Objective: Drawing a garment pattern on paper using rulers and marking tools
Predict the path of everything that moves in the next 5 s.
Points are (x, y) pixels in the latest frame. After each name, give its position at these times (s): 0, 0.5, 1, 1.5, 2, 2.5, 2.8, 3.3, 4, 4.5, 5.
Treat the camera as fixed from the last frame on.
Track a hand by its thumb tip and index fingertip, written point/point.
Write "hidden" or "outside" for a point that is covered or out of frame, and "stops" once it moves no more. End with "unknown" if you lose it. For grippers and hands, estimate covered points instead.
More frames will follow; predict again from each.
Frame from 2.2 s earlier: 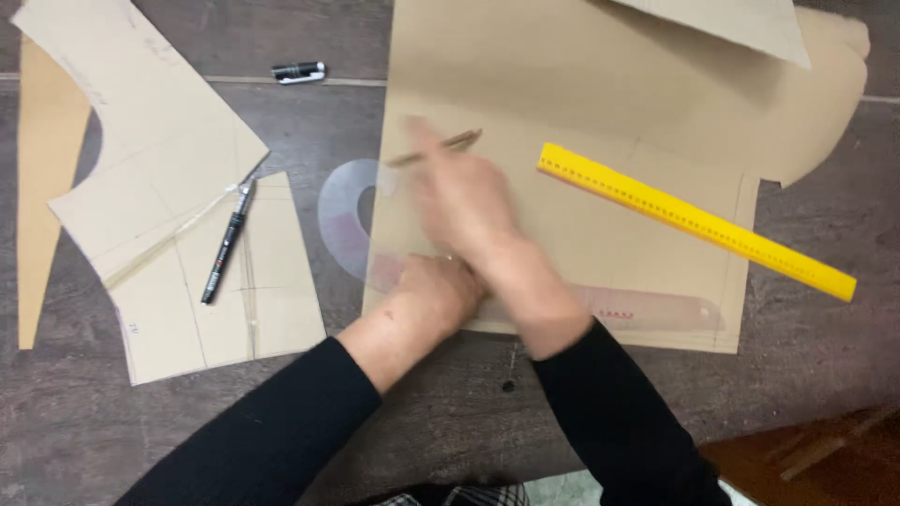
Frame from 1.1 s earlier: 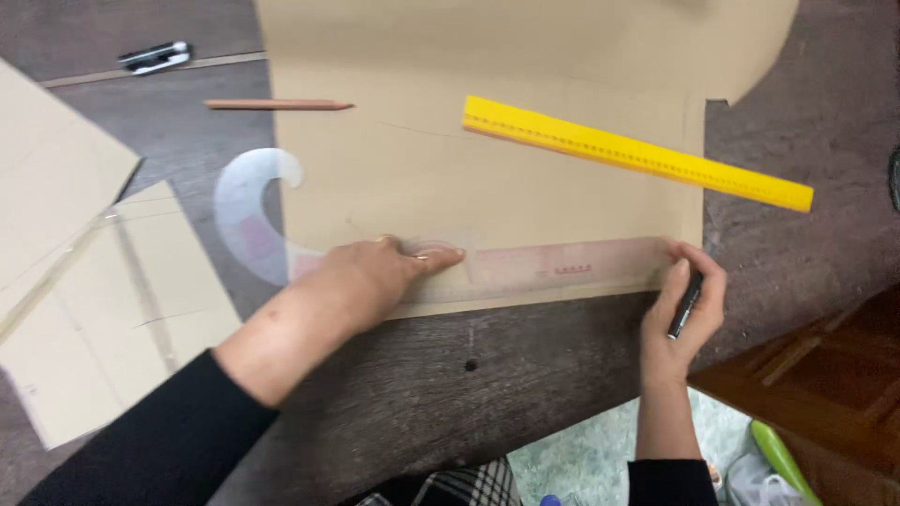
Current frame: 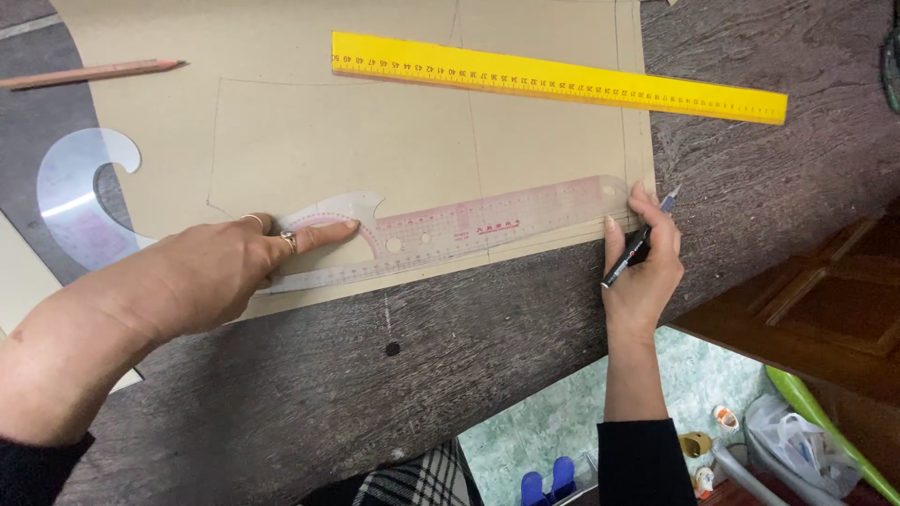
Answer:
black pen: (638, 240) (633, 240) (657, 274) (358, 335) (334, 329) (327, 331) (393, 319) (467, 306) (438, 317) (521, 292) (561, 262)
left hand: (240, 265)/(348, 229) (271, 272)/(348, 228) (263, 269)/(346, 231) (277, 278)/(340, 234) (279, 279)/(340, 236) (278, 280)/(339, 236) (283, 277)/(342, 234) (278, 266)/(349, 231) (281, 277)/(327, 246) (283, 278)/(319, 250) (281, 277)/(330, 238)
right hand: (612, 218)/(631, 201) (610, 219)/(626, 208) (649, 245)/(645, 214) (334, 329)/(315, 311) (307, 321)/(292, 305) (302, 320)/(282, 308) (364, 307)/(347, 298) (435, 288)/(420, 281) (416, 295)/(400, 289) (497, 264)/(484, 261) (559, 236)/(543, 213)

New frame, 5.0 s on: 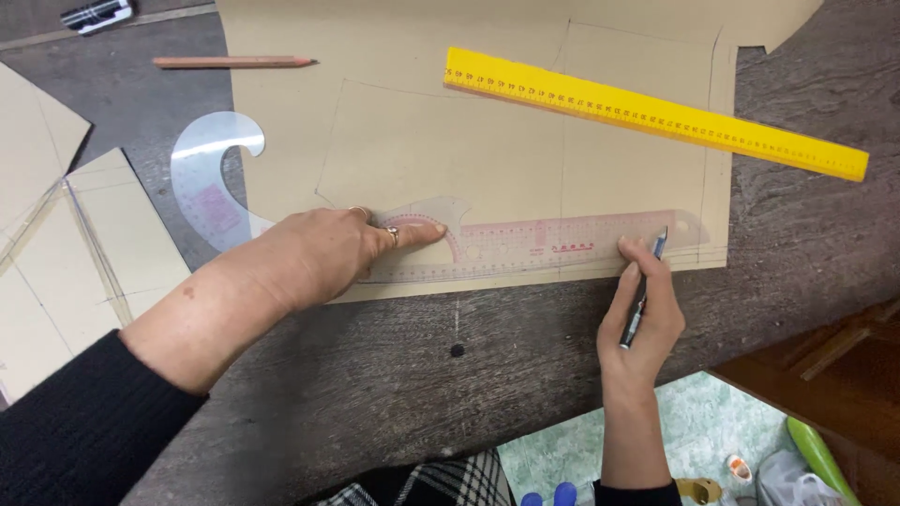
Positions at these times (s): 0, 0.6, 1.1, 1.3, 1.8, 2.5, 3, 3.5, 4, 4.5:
black pen: (643, 291) (642, 293) (645, 296) (666, 301) (582, 327) (622, 311) (569, 333) (698, 362) (689, 368) (682, 366)
clear French curve ruler: (446, 253) (435, 249) (428, 250) (434, 249) (426, 243) (426, 245) (425, 244) (417, 221) (375, 156) (375, 156)
left hand: (366, 269)/(411, 237) (460, 250)/(483, 252) (502, 256)/(542, 266) (503, 248)/(545, 261) (494, 253)/(544, 258) (498, 252)/(548, 257) (498, 254)/(546, 260) (439, 235)/(464, 217) (375, 320)/(392, 288) (372, 332)/(388, 309)
right hand: (639, 265)/(626, 241) (630, 268)/(619, 250) (631, 270)/(621, 248) (646, 278)/(640, 246) (538, 302)/(530, 290) (591, 284)/(582, 280) (537, 297)/(529, 292) (675, 335)/(666, 317) (665, 329)/(653, 317) (662, 332)/(650, 321)

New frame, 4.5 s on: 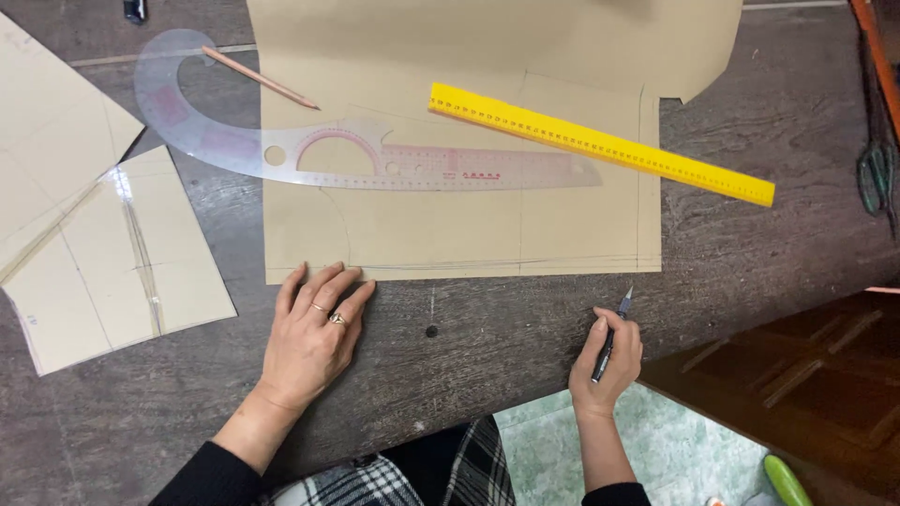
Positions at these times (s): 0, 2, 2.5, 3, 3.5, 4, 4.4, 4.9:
black pen: (612, 336) (823, 142) (806, 126) (879, 51) stops
yellow straight ruler: (602, 145) (602, 145) (602, 145) (607, 149) (616, 148) (631, 157) (616, 152) (697, 53)
right hand: (605, 321)/(596, 313) (739, 152)/(737, 133) (725, 134)/(727, 112) (695, 164)/(692, 137) (693, 186)/(669, 143) (705, 176)/(698, 144) (757, 118)/(787, 61) (740, 95)/(725, 98)

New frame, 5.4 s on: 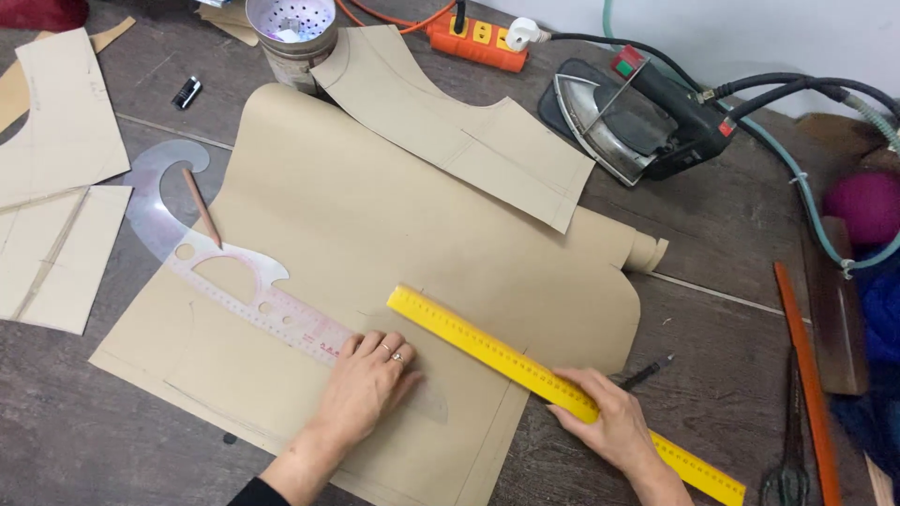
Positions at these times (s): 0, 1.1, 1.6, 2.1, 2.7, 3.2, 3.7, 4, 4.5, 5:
black pen: (643, 374) (671, 392) (504, 332) (424, 295) (420, 280) (418, 277) (416, 274) (415, 275) (412, 272) (408, 266)
yellow straight ruler: (562, 394) (550, 396) (547, 394) (541, 377) (540, 368) stops
left hand: (421, 371)/(408, 357) (416, 364)/(431, 327) (417, 373)/(423, 331) (425, 372)/(431, 323) stops
right hand: (554, 409)/(556, 372) (685, 376)/(679, 361) (514, 329)/(498, 322) (442, 337)/(445, 306) (450, 333)/(448, 305) stops

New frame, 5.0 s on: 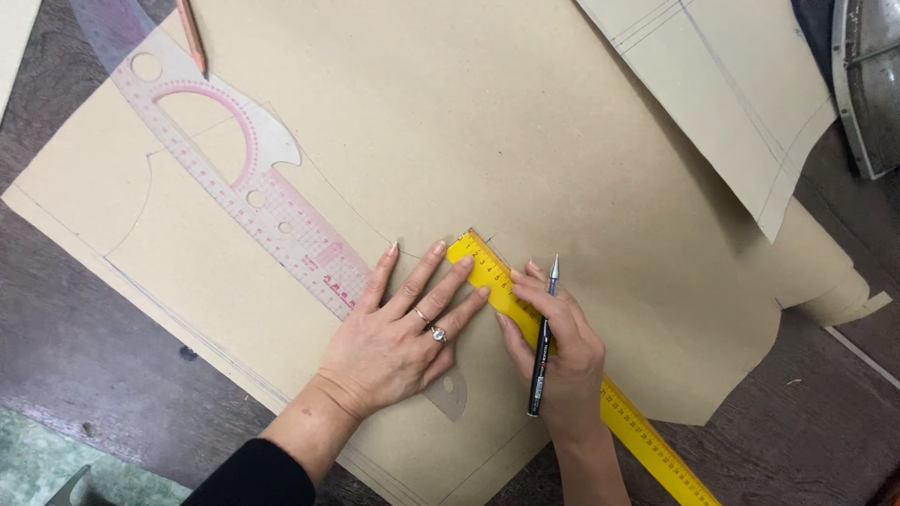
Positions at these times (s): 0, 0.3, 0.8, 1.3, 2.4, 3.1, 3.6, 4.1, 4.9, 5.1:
black pen: (543, 337) (545, 338) (545, 336) (545, 335) (611, 313) (564, 261) (561, 260) (561, 259) (603, 402) (598, 385)
yellow straight ruler: (602, 394) (598, 386) (599, 384) (599, 382) (600, 384) (602, 384) (600, 382) (600, 382) (606, 407) (601, 422)
right hand: (502, 313)/(513, 290) (503, 311)/(517, 289) (502, 310)/(518, 287) (503, 309)/(516, 286) (559, 274)/(548, 240) (518, 245)/(514, 236) (516, 244)/(510, 236) (515, 243)/(510, 235) (569, 394)/(585, 355) (572, 392)/(583, 342)

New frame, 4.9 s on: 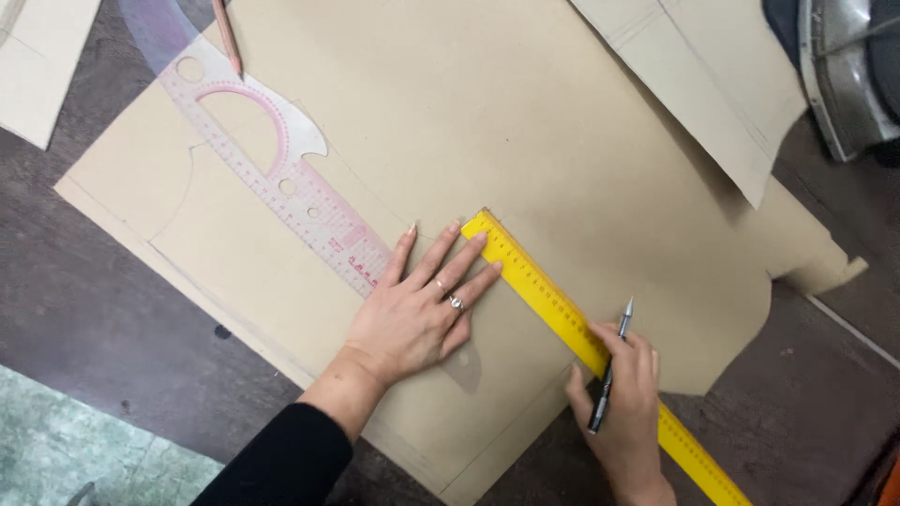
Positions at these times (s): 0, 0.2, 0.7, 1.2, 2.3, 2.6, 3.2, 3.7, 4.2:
black pen: (610, 368) (604, 356) (500, 451) (436, 504) outside stops
yellow straight ruler: (613, 370) (609, 384) (501, 454) outside outside stops
left hand: (472, 320)/(500, 267) (467, 318)/(499, 276) (315, 468)/(338, 437) (290, 447)/(311, 414) (298, 450)/(324, 419) stops
right hand: (578, 365)/(591, 325) (581, 365)/(589, 315) (465, 440)/(481, 404) (408, 483)/(419, 454) (410, 490)/(423, 476) stops

